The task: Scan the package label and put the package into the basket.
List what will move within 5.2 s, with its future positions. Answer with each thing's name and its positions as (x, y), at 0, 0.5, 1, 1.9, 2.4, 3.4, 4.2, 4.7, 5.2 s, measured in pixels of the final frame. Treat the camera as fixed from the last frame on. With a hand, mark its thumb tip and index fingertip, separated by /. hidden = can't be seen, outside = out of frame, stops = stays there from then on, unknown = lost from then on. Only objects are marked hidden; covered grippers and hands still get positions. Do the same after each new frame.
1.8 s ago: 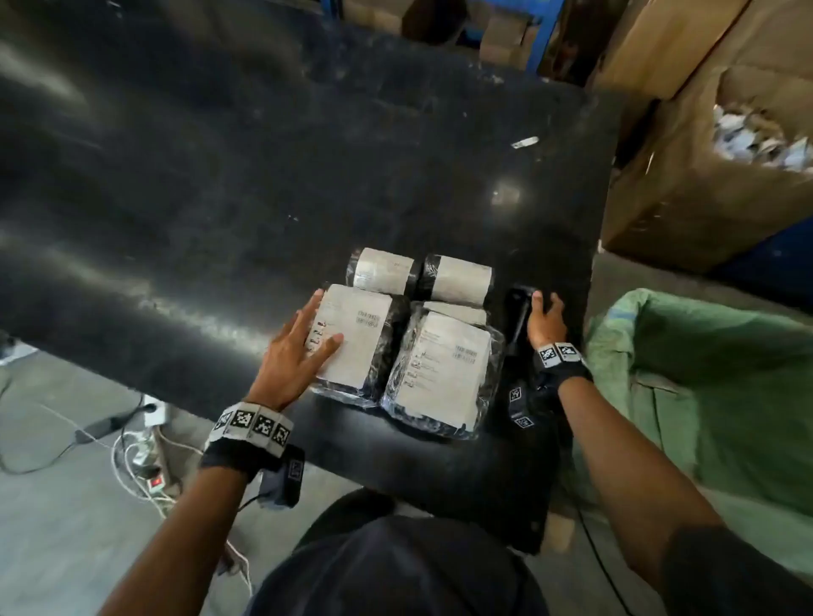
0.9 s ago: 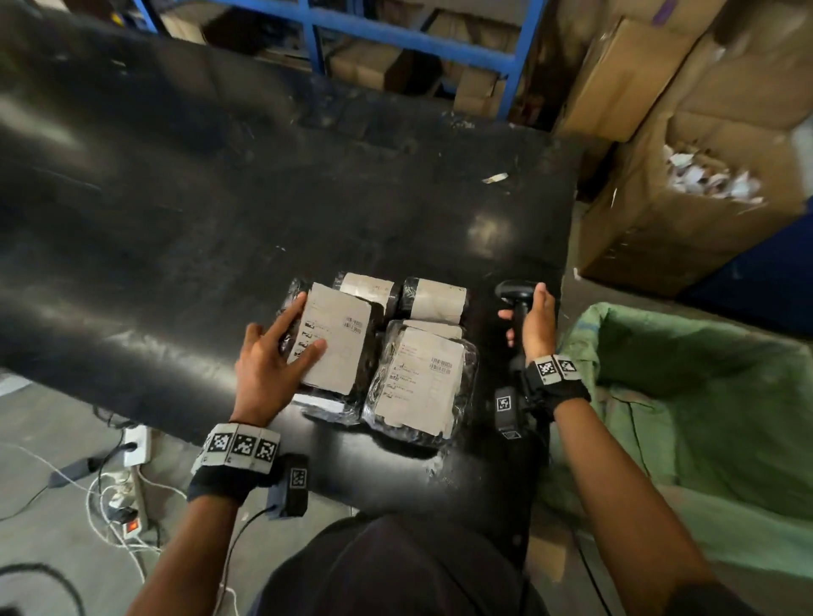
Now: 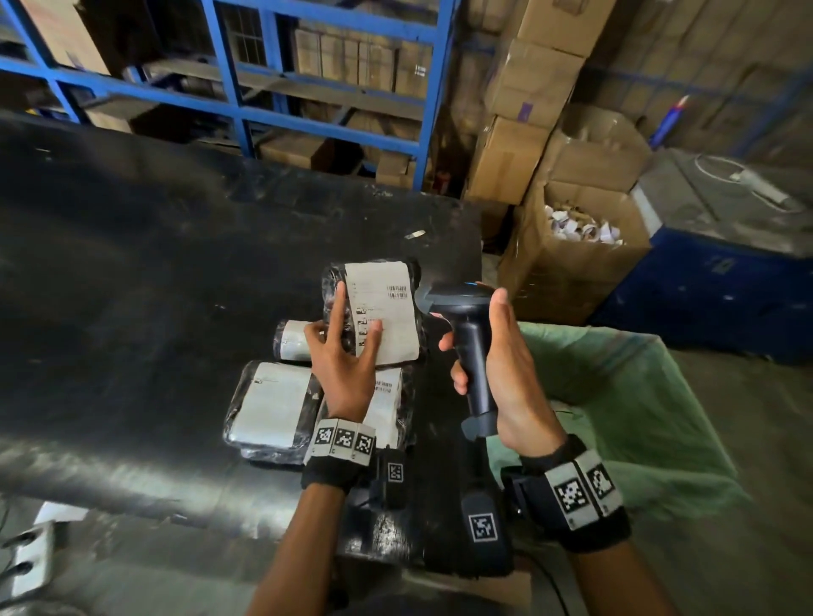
black handheld barcode scanner: (471, 349) (460, 391) (434, 450) (443, 439) (443, 439) (443, 439) (438, 453) (472, 415) (504, 371)
flat black package with white label: (373, 312) (357, 316) (375, 313) (575, 364) (522, 399) (524, 416) stops
flat black package with white label: (385, 404) (385, 404) (385, 404) (385, 404) (385, 404) (385, 404) (372, 401) (380, 392) (417, 354)
left hand: (378, 323)/(336, 288) (359, 328)/(320, 293) (373, 325)/(343, 285) (532, 365)/(514, 337) (503, 396)/(503, 358) (466, 354)/(458, 337) (368, 418)/(336, 369) (371, 389)/(352, 351) (403, 360)/(378, 327)
right hand: (498, 295)/(457, 304) (473, 364)/(472, 357) (448, 414)/(463, 413) (594, 366)/(597, 340) (534, 394)/(534, 380) (514, 336)/(511, 333) (440, 430)/(452, 417) (486, 382)/(480, 372) (530, 332)/(512, 310)

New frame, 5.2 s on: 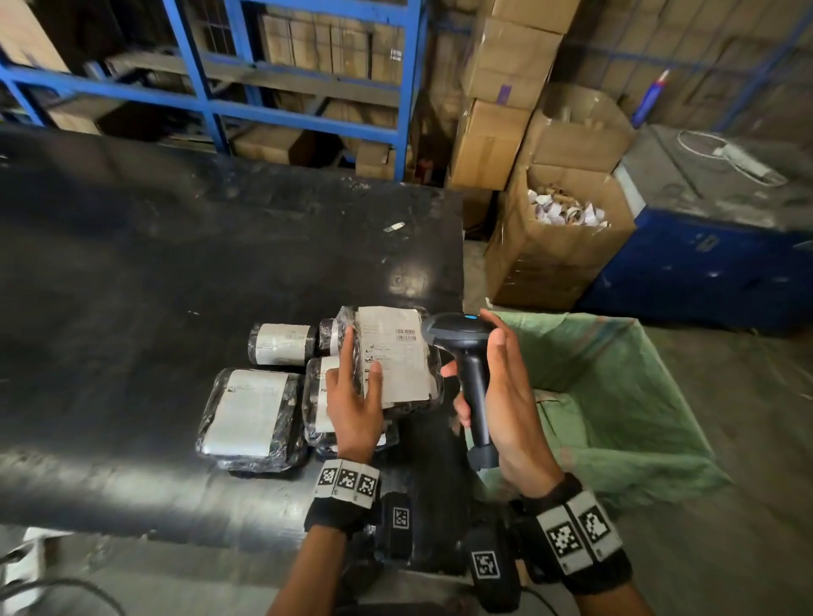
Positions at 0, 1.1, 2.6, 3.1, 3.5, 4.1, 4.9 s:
black handheld barcode scanner: (470, 375) (445, 423) (418, 451) (418, 451) (418, 451) (418, 451) (412, 444)
flat black package with white label: (389, 356) (347, 361) (542, 353) (559, 399) (550, 407) (556, 414) (556, 414)
left hand: (374, 363)/(345, 331) (332, 369)/(301, 338) (514, 358)/(499, 330) (510, 399)/(493, 367) (512, 399)/(497, 367) (455, 377)/(439, 356) (245, 428)/(223, 389)
right hand: (495, 332)/(477, 309) (460, 389)/(454, 382) (572, 362)/(575, 336) (572, 385)/(569, 373) (568, 412)/(566, 392) (537, 338)/(535, 322) (410, 423)/(421, 407)

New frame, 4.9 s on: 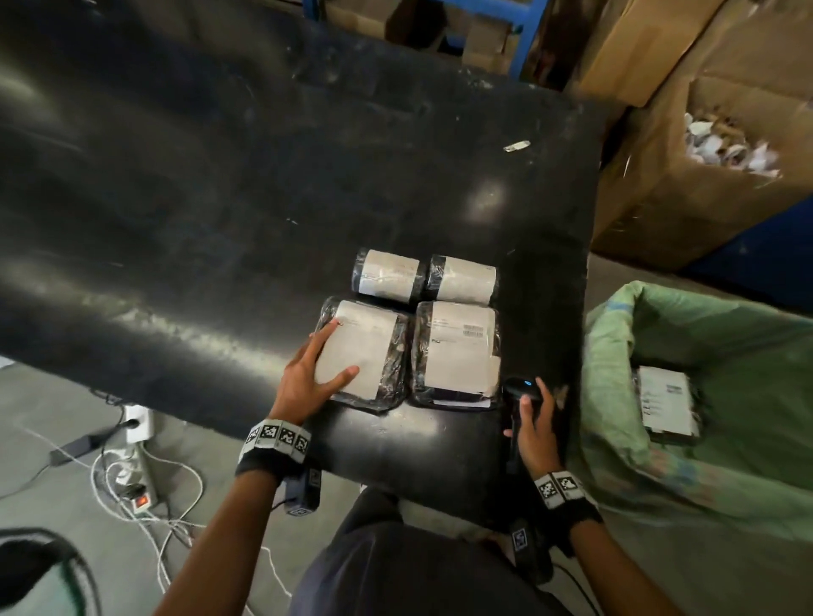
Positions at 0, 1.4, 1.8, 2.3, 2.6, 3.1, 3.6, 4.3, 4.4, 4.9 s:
black handheld barcode scanner: (518, 414) (620, 318) (645, 323) (611, 339) (548, 384) (522, 411) stops
flat black package with mostly blank label: (361, 351) (498, 252) (524, 266) (491, 273) (453, 290) (480, 306) (592, 316) (653, 369) (633, 370) (594, 379)
left hand: (356, 369)/(334, 323) (501, 271)/(472, 219) (525, 282)/(500, 234) (490, 287)/(461, 245) (451, 304)/(422, 265) (474, 318)/(453, 273) (583, 323)/(570, 274) (651, 396)/(643, 349) (649, 392)/(639, 348) (636, 393)/(628, 348)
right hand: (525, 396)/(536, 378) (681, 277)/(675, 231) (714, 285)/(702, 240) (662, 306)/(654, 274) (574, 370)/(574, 352) (554, 385)/(569, 368) (641, 336)/(654, 301) (688, 360)/(682, 345) (665, 359)/(661, 346) (620, 390)/(624, 361)

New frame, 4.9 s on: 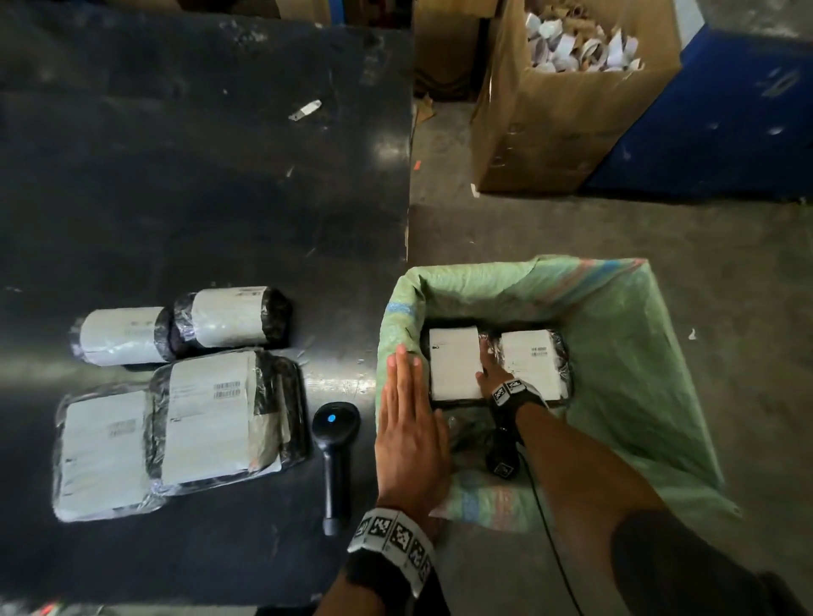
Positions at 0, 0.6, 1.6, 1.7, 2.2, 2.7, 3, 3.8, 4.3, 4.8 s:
black handheld barcode scanner: (335, 457) (335, 457) (333, 451) (335, 449) (323, 441) (175, 502) (157, 499) (327, 458) (329, 474) (329, 474)
flat black package with white label: (213, 418) (213, 418) (224, 414) (224, 410) (206, 416) (149, 390) (133, 395) (110, 423) (157, 419) (319, 394)
left hand: (434, 412)/(415, 361) (199, 437)/(181, 390) (218, 447)/(159, 396) (220, 441)/(160, 390) (182, 434)/(128, 395) (132, 425)/(40, 390) (121, 429)/(23, 396) (84, 461)/outside (126, 451)/(42, 407) (285, 430)/(232, 361)
right hand: (478, 372)/(480, 337) (338, 424)/(345, 379) (306, 441)/(333, 408) (305, 440)/(332, 408) (313, 425)/(323, 391) (126, 470)/(113, 396) (103, 464)/(87, 402) (317, 449)/(329, 423) (296, 446)/(315, 397) (363, 409)/(377, 353)

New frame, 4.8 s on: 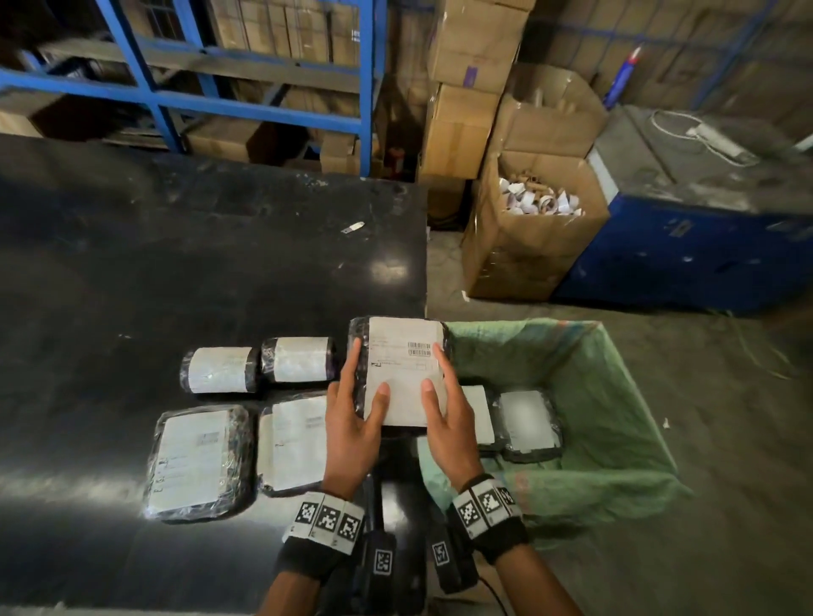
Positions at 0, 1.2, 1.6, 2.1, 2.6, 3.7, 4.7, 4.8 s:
black handheld barcode scanner: (375, 498) (375, 498) (375, 498) (375, 498) (369, 477) (285, 417) (327, 403) (350, 414)
flat black package with white label: (399, 371) (529, 412) (537, 413) stops
flat black package with white label: (198, 462) (198, 462) (198, 462) (198, 462) (205, 458) (195, 397) (231, 374) (231, 380)
left hand: (383, 385)/(353, 343) (468, 421)/(445, 385) (455, 413)/(433, 385) (195, 480)/(160, 441) (194, 485)/(158, 442) (178, 423)/(125, 392) (223, 396)/(174, 365) (222, 402)/(174, 371)
right hand: (426, 381)/(434, 348) (545, 414)/(544, 393) (516, 372)/(516, 360) (355, 451)/(381, 423) (359, 449)/(369, 435) (279, 386)/(271, 358) (318, 372)/(316, 348) (342, 390)/(344, 370)

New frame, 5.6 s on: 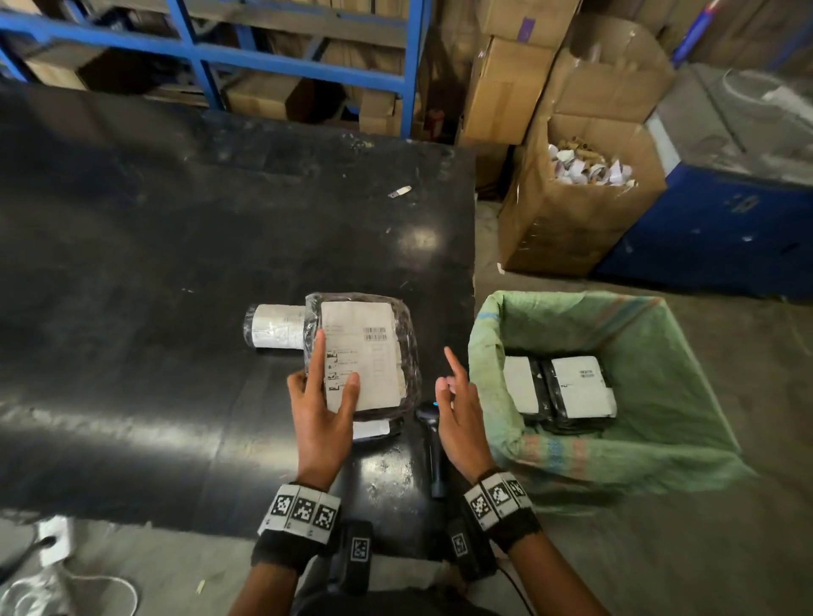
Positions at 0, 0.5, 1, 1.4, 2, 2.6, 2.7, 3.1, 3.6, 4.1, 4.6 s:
black handheld barcode scanner: (433, 445) (433, 445) (433, 445) (433, 445) (433, 445) (433, 442) (433, 444) (437, 439) (439, 412) (438, 362) (431, 360)
flat black package with white label: (361, 354) (479, 341) (565, 357) (522, 364) (521, 373) stops
flat black package with white label: (373, 429) (373, 429) (373, 429) (373, 429) (373, 429) (373, 429) (373, 429) (360, 398) (362, 388) (353, 342) (355, 337)
left hand: (354, 376)/(316, 334) (469, 357)/(434, 313) (535, 375)/(516, 343) (523, 375)/(503, 345) (524, 366)/(505, 337) (353, 410)/(316, 378) (359, 414)/(321, 379) (357, 413)/(324, 380) (350, 394)/(324, 364) (341, 361)/(303, 329) (345, 356)/(308, 324)
right hand: (441, 379)/(446, 347) (507, 352)/(516, 317) (585, 348)/(583, 331) (539, 355)/(538, 343) (532, 355)/(532, 342) (427, 406)/(449, 385) (428, 415)/(451, 393) (425, 410)/(440, 389) (441, 385)/(442, 364) (445, 333)/(438, 304) (439, 328)/(428, 300)

